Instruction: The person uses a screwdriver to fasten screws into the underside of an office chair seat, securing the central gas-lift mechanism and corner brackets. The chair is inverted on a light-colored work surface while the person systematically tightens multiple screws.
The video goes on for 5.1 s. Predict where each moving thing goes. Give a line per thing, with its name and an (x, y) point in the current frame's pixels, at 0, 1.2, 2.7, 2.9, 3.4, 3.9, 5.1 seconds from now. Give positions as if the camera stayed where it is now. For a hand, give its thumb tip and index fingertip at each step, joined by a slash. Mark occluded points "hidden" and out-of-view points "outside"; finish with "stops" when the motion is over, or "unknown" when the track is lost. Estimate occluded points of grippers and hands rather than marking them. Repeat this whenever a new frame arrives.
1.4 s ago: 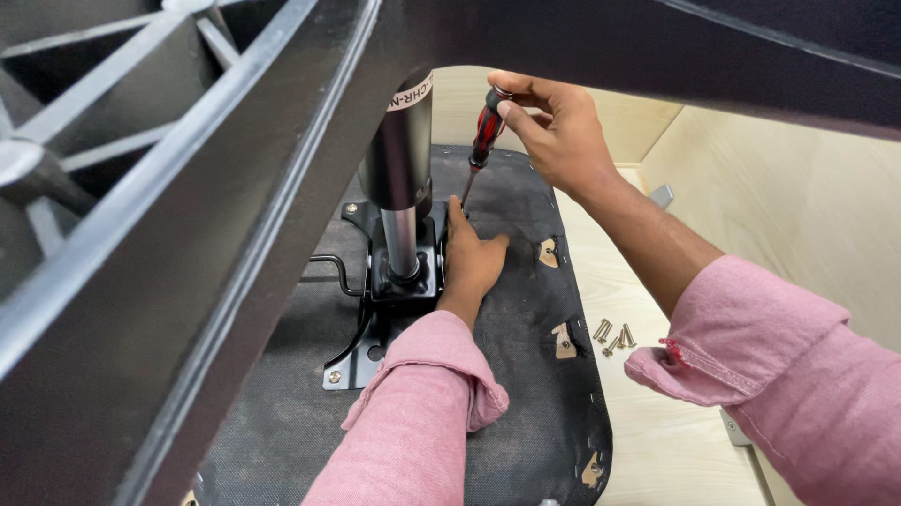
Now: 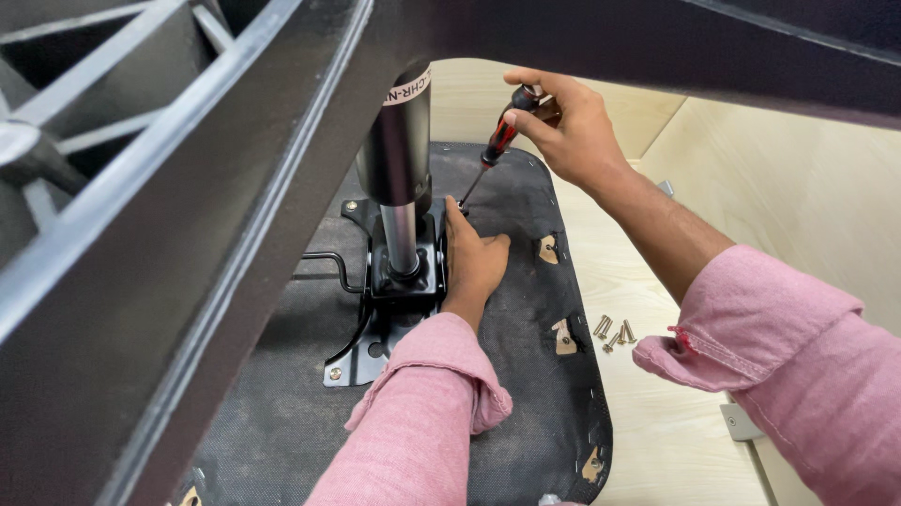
red and black screwdriver: (497, 145) (497, 153) (488, 154) (492, 155) (496, 157) (482, 160) (472, 156)
right hand: (510, 116)/(512, 80) (494, 133)/(511, 107) (489, 131)/(502, 102) (501, 131)/(499, 96) (505, 134)/(503, 99) (489, 129)/(496, 104) (472, 138)/(467, 80)

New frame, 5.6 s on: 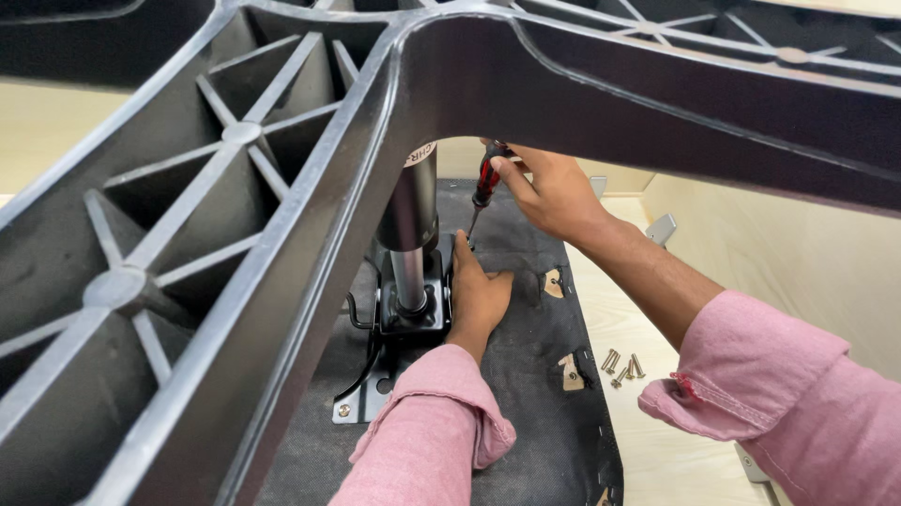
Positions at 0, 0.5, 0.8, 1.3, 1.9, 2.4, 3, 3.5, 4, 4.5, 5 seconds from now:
red and black screwdriver: (484, 187) (501, 189) (501, 191) (487, 189) (525, 253) (526, 322) (599, 333) (600, 323) (631, 328) (651, 371) (650, 383)
silver screw: hidden hidden hidden hidden hidden hidden hidden hidden hidden (600, 405) (592, 440)
left hand: (506, 275)/(454, 233) (509, 275)/(456, 233) (508, 274)/(455, 231) (510, 272)/(454, 231) (510, 287)/(460, 249) (519, 318)/(485, 277) (529, 363)/(526, 325) (534, 384)/(534, 347) (533, 383)/(533, 346) (548, 405)/(559, 392) (584, 451)/(593, 435)
right hand: (496, 164)/(492, 140) (522, 170)/(518, 171) (509, 166)/(521, 177) (487, 165)/(504, 164) (528, 264)/(535, 243) (530, 356)/(524, 304) (603, 370)/(616, 364) (604, 354)/(617, 354) (620, 361)/(629, 356) (607, 407)/(628, 412) (608, 432)/(636, 424)

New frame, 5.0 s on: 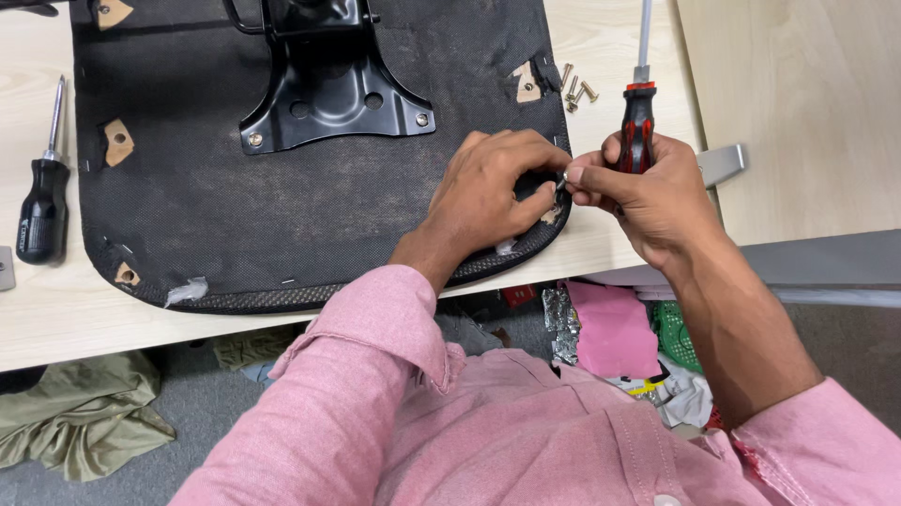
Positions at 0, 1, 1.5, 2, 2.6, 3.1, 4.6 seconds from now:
red and black screwdriver: (639, 105) (625, 132) (626, 157) (622, 150) (693, 105) (716, 123) (710, 130)
silver screw: (562, 183) (564, 200) (562, 202) (566, 203) stops
left hand: (551, 190)/(563, 173) (554, 215)/(546, 204) (554, 218)/(548, 207) (568, 217)/(553, 207) (564, 219)/(557, 210) stops
right hand: (581, 173)/(614, 159) (574, 190)/(604, 180) (571, 207)/(608, 212) (576, 191)/(594, 199) (738, 89)/(822, 31) (758, 83)/outside (747, 95)/outside

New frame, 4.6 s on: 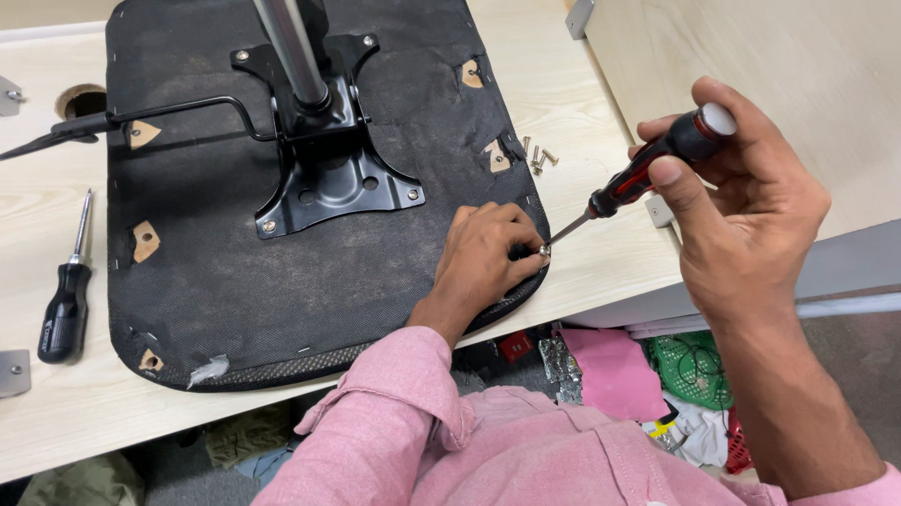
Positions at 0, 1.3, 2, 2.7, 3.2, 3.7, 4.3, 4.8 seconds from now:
red and black screwdriver: (633, 181) (619, 177) (625, 183) (621, 173) (613, 184) (610, 183) (607, 188) (613, 191)
right hand: (652, 155)/(698, 85) (643, 169)/(708, 73) (648, 155)/(669, 112) (681, 154)/(668, 106) (680, 161)/(667, 121) (669, 160)/(658, 124) (641, 167)/(645, 134) (635, 155)/(662, 130)

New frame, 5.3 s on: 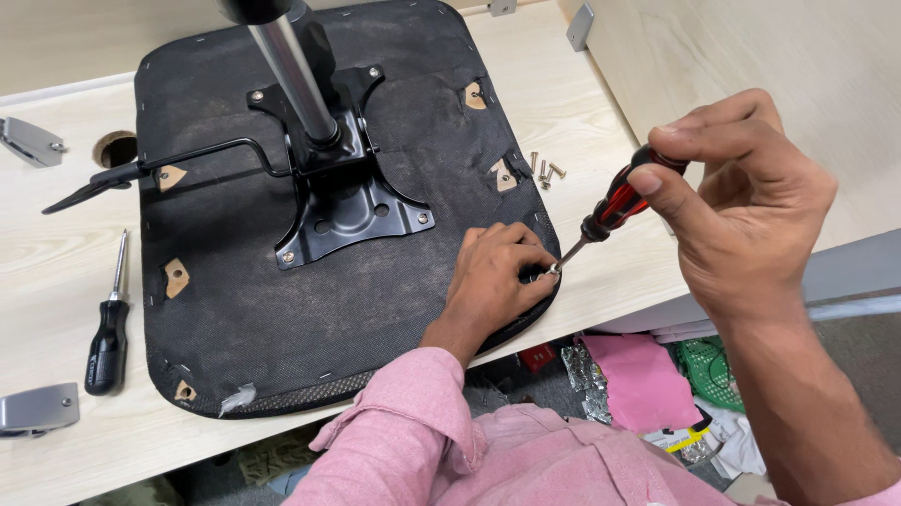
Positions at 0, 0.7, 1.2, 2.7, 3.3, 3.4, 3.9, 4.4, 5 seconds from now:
right hand: (638, 165)/(653, 142) (662, 166)/(665, 145) (649, 175)/(659, 136) (664, 186)/(671, 147) (678, 179)/(677, 147) (655, 180)/(668, 150) (641, 180)/(660, 148) (641, 171)/(665, 154) (676, 166)/(675, 145)

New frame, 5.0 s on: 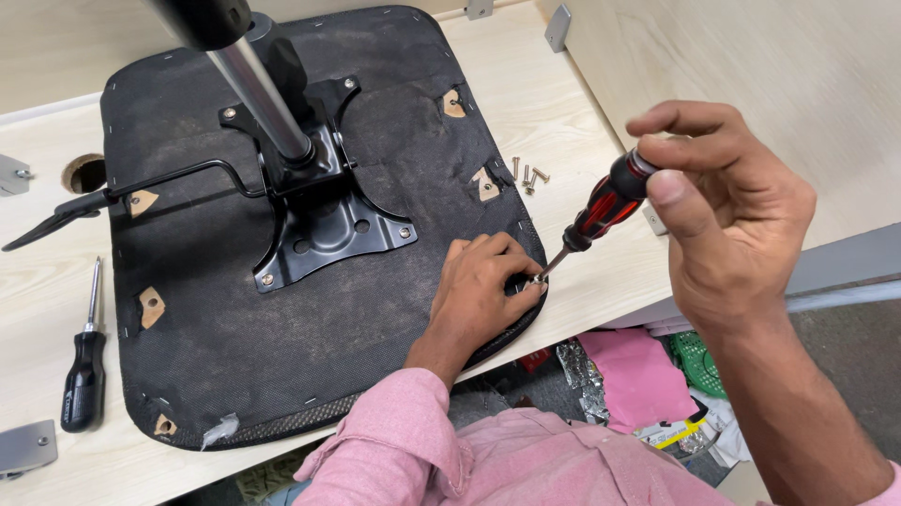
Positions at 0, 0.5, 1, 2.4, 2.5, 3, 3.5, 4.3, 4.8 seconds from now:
right hand: (650, 179)/(649, 156) (632, 193)/(647, 171) (625, 189)/(628, 164) (620, 177)/(629, 146) (618, 182)/(630, 154) (615, 176)/(626, 155) (606, 184)/(622, 154) (638, 167)/(626, 142) (636, 179)/(628, 153)

